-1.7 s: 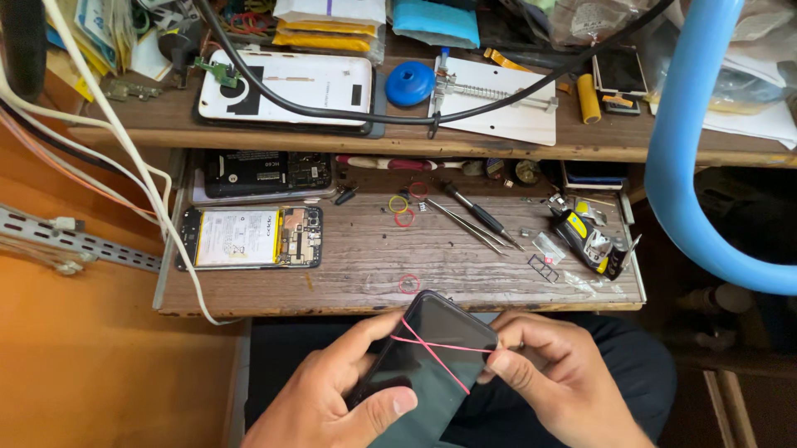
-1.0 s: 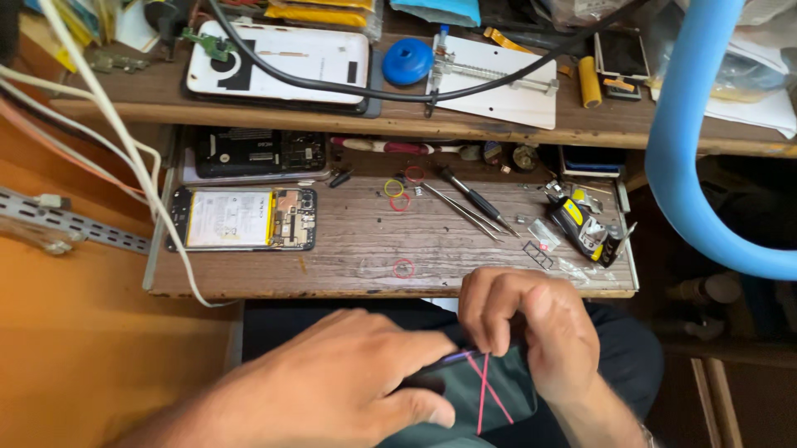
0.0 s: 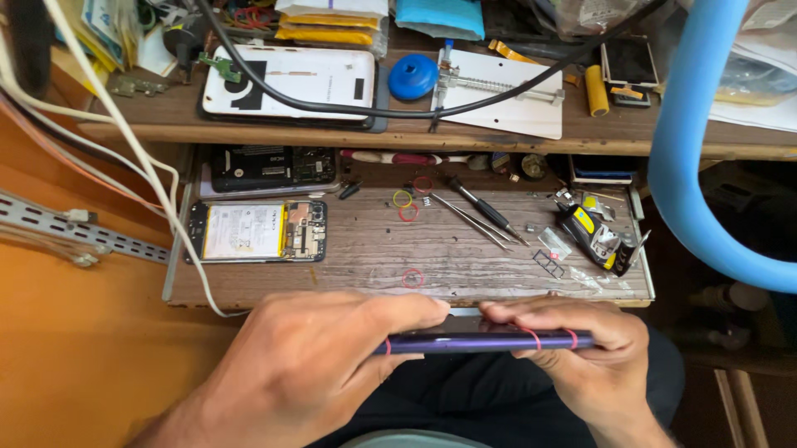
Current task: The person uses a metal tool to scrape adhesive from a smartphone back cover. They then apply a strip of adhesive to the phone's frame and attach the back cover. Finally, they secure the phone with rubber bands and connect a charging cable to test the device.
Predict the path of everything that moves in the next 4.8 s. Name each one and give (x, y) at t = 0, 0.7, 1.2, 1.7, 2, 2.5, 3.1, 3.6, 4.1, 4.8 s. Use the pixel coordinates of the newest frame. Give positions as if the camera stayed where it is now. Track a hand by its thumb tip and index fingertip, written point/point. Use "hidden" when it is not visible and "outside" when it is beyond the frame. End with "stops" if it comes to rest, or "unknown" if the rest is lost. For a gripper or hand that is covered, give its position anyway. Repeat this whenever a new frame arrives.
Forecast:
black smartphone with purple frame: (479, 339) (426, 340) (297, 403) outside (81, 402) (302, 319) (347, 293) (348, 291) (353, 297) (362, 292)
pink rubber band: (548, 337) (497, 325) (368, 418) outside (152, 425) (334, 335) (381, 323) (391, 342) (388, 331) (377, 302)
white charging cable: (143, 162) (143, 162) (143, 162) (307, 207) (421, 200) (429, 262) (431, 260) (420, 256) (391, 254) (490, 270)
left hand: (407, 362)/(429, 309) (360, 393)/(331, 276) (311, 426)/(270, 366) outside (76, 414)/(44, 348) (283, 318)/(284, 280) (340, 299)/(332, 247) (356, 311)/(332, 240) (353, 303)/(339, 247) (340, 281)/(351, 258)
right hand: (518, 350)/(518, 319) (498, 326)/(496, 292) (363, 400)/(364, 371) (349, 437)/(368, 426) (432, 409)/(396, 378) (435, 410)/(414, 360) (440, 378)/(422, 375) (443, 384)/(428, 387) (450, 386)/(435, 386) (424, 388)/(443, 368)

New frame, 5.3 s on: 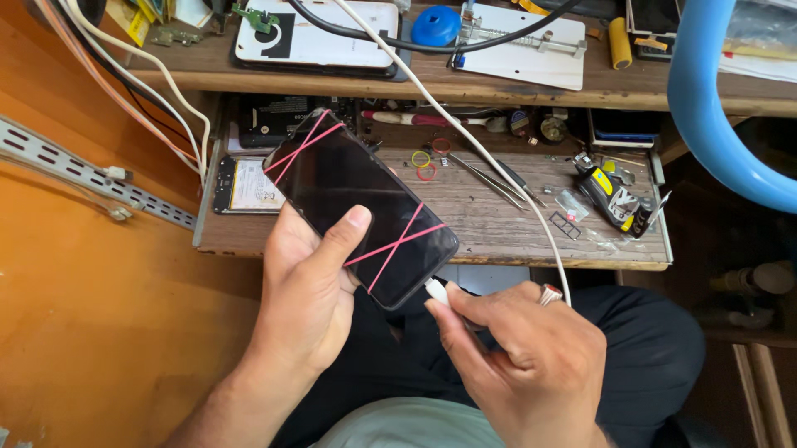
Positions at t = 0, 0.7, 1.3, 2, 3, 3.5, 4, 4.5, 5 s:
black smartphone with purple frame: (361, 209) (378, 206) (388, 213) (389, 218) (398, 224) (393, 226) (396, 233) (397, 234) (390, 234)
pink rubber band: (398, 243) (387, 278) (391, 280) (390, 284) (399, 289) (394, 291) (397, 299) stops
white charging cable: (486, 156) (455, 212) (451, 275) (434, 280) (332, 93) (327, 96) (326, 102) stops
left hand: (363, 215)/(349, 165) (273, 186)/(383, 155) (291, 177)/(410, 157) (289, 181)/(410, 162) (308, 188)/(422, 175) (301, 192)/(417, 178) stops
right hand: (433, 306)/(449, 292) (395, 349)/(399, 314) (408, 368)/(414, 311) (427, 358)/(438, 302) (411, 374)/(390, 346) (407, 382)/(394, 372) (407, 362)/(399, 360) (413, 372)/(390, 359) (413, 369)/(404, 369)

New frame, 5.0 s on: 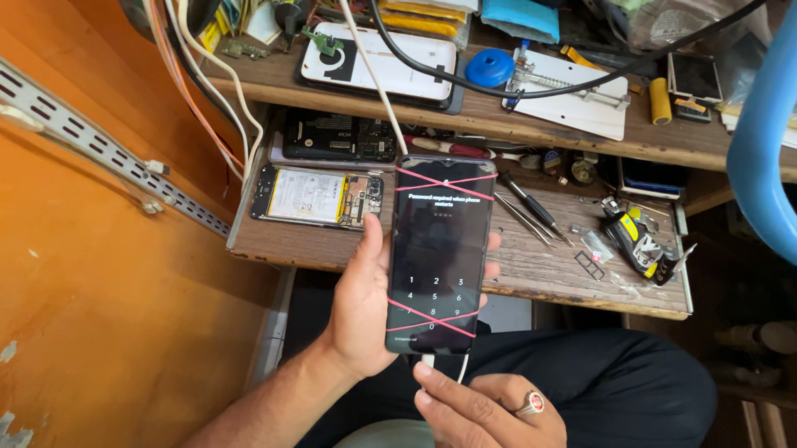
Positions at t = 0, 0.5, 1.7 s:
right hand: (443, 390)/(437, 389) (438, 409)/(432, 402) (442, 407)/(435, 395)

